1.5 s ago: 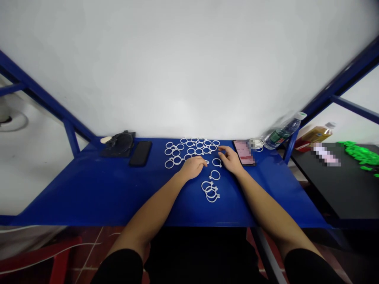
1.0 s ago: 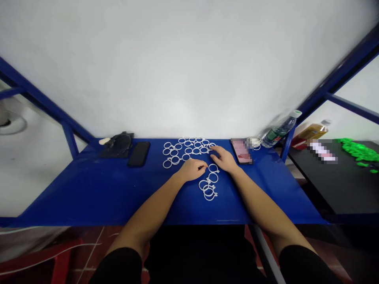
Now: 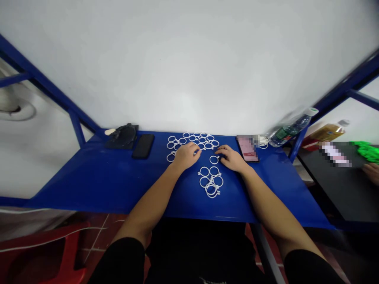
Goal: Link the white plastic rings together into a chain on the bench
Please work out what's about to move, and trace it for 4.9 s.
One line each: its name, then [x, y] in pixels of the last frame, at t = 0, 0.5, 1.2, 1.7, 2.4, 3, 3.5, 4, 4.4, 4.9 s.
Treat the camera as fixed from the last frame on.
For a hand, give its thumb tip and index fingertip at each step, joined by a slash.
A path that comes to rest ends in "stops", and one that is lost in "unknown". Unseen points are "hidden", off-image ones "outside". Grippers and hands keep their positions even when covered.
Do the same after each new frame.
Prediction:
white plastic ring: [214, 159] [213, 152] [223, 149] [222, 146] [212, 162] [210, 166] stops
white plastic ring: [171, 157] [171, 157] [194, 145] [194, 145] [195, 149] [199, 157] [200, 156] [204, 162] stops
white plastic ring: [208, 146] [208, 146] [208, 146] [208, 146] [208, 146] [218, 147] [217, 152] stops
left hand: [199, 150]/[199, 151] [171, 154]/[169, 152] [191, 149]/[197, 143] [192, 144]/[197, 143] [195, 150]/[200, 147] [199, 155]/[207, 152] [205, 158]/[206, 154] [191, 149]/[192, 148] [181, 149]/[180, 148] [187, 150]/[188, 152]
right hand: [221, 158]/[214, 153] [218, 153]/[218, 154] [226, 146]/[225, 146] [228, 149]/[223, 148] [218, 160]/[212, 161] [217, 154]/[212, 146] [217, 155]/[213, 149] [217, 155]/[212, 154] [216, 156]/[213, 155] [218, 158]/[215, 161]

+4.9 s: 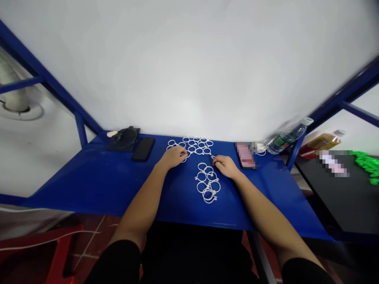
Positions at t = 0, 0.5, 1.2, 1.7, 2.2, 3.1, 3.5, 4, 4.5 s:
white plastic ring: [213, 158] [214, 161] [218, 175] stops
white plastic ring: [185, 155] [185, 161] [187, 153] [187, 143] [190, 147] [196, 161] [192, 173] stops
white plastic ring: [207, 151] [207, 151] [207, 151] [211, 156] [208, 157] [217, 159] [218, 157] [216, 157] [215, 157]
left hand: [186, 155]/[187, 156] [189, 164]/[190, 159] [191, 154]/[189, 152] [187, 146]/[192, 144] [188, 150]/[193, 147] [196, 159]/[201, 159] [188, 151]/[191, 151] [182, 157]/[177, 156] [185, 155]/[179, 158]
right hand: [217, 163]/[213, 166] [218, 161]/[211, 159] [215, 158]/[208, 152] [220, 161]/[211, 154] [212, 163]/[207, 158] [219, 158]/[216, 159] [219, 160]/[215, 161] stops

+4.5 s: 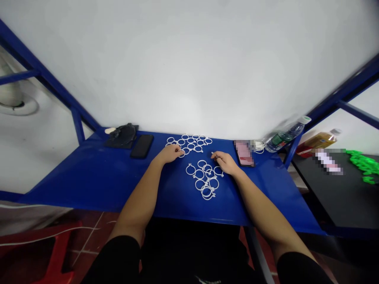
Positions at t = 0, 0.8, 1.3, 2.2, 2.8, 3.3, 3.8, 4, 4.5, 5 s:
white plastic ring: [214, 155] [213, 158] [211, 158] [211, 158] [209, 161] stops
white plastic ring: [181, 152] [185, 140] [186, 141] [184, 142] [180, 141] [183, 142] [191, 146] [190, 147] [200, 150] [198, 150]
white plastic ring: hidden hidden hidden [208, 141] [208, 141] [212, 150] [220, 151] [218, 152] [209, 162] [214, 151]
left hand: [184, 152]/[178, 155] [189, 145]/[188, 142] [189, 145]/[190, 142] [188, 142]/[188, 141] [184, 139]/[183, 143] [187, 141]/[185, 140] [193, 149]/[193, 148] [192, 150]/[193, 149] [204, 159]/[210, 157] [199, 151]/[200, 150]
right hand: [218, 159]/[211, 159] [213, 159]/[207, 156] [214, 163]/[209, 163] [213, 161]/[209, 162] [215, 153]/[211, 149] [212, 152]/[209, 152] [219, 150]/[216, 149] [218, 151]/[215, 150] [210, 164]/[204, 166] [220, 155]/[214, 155]

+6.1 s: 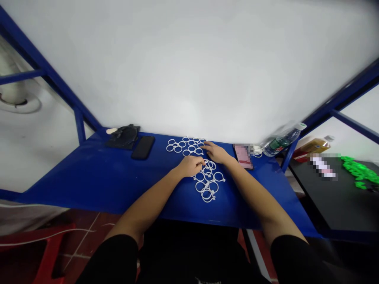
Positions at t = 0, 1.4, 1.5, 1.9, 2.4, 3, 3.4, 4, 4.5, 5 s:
white plastic ring: [202, 145] [224, 155] [222, 156] [222, 157] [220, 156] [216, 155] [210, 163] hidden hidden hidden
white plastic ring: [198, 151] [196, 153] [196, 154] [197, 151] [201, 156] [201, 160] [204, 161] hidden hidden hidden
white plastic ring: hidden hidden hidden hidden hidden [203, 140] [203, 140] [203, 144] [207, 157] [207, 154]
white plastic ring: hidden hidden hidden hidden hidden hidden [191, 149] [195, 153] [198, 156] [200, 157]
left hand: [199, 164]/[204, 165] [197, 152]/[201, 151] [197, 153]/[201, 152] [197, 154]/[202, 154] [195, 157]/[200, 161] [195, 157]/[201, 160] [200, 161]/[207, 157] [200, 159]/[201, 159] [200, 158]/[204, 154] [204, 160]/[208, 157]
right hand: [209, 153]/[200, 147] [223, 154]/[221, 151] [223, 154]/[220, 151] [222, 156]/[217, 153] [223, 160]/[219, 161] [216, 160]/[213, 155] [211, 152]/[209, 151] [206, 149]/[205, 147] [207, 162]/[207, 161] [211, 163]/[208, 160]

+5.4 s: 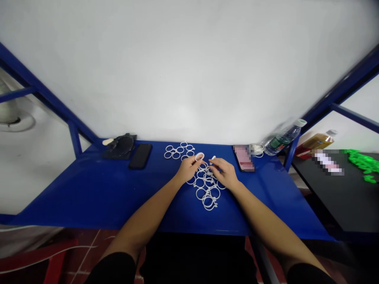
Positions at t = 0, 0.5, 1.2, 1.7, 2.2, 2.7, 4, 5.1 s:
white plastic ring: [213, 159] [219, 154] [219, 157] [220, 158] [218, 157] [216, 159] [212, 162] hidden
white plastic ring: [200, 156] [196, 151] [196, 158] [196, 153] [196, 154] [196, 154] [205, 163] hidden
left hand: [202, 160]/[203, 157] [200, 158]/[199, 155] [198, 156]/[196, 160] [197, 157]/[199, 152] [194, 157]/[198, 152] [195, 156]/[198, 152] [206, 171]/[211, 167] [190, 160]/[192, 160]
right hand: [211, 167]/[207, 161] [224, 155]/[221, 150] [219, 157]/[215, 153] [221, 155]/[218, 154] [222, 159]/[217, 160] [220, 159]/[216, 157] [217, 161]/[212, 159] [212, 164]/[210, 161]

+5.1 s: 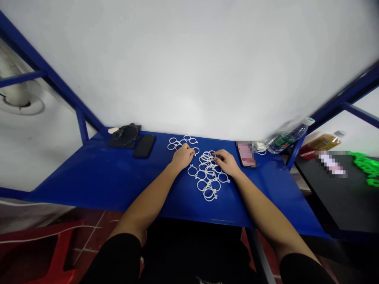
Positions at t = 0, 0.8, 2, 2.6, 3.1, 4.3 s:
white plastic ring: [195, 151] [209, 157] [225, 150] [224, 149] [219, 151] [211, 157]
white plastic ring: [189, 151] [203, 156] [198, 155] [197, 156] [200, 148] [203, 158]
left hand: [193, 153]/[194, 153] [206, 155]/[208, 156] [200, 154]/[202, 154] [197, 156]/[201, 157] [197, 156]/[206, 155] [199, 151]/[202, 148]
right hand: [215, 158]/[212, 155] [211, 163]/[211, 152] [224, 153]/[219, 151] [224, 156]/[216, 156] [222, 158]/[214, 157] [214, 159]/[211, 154]

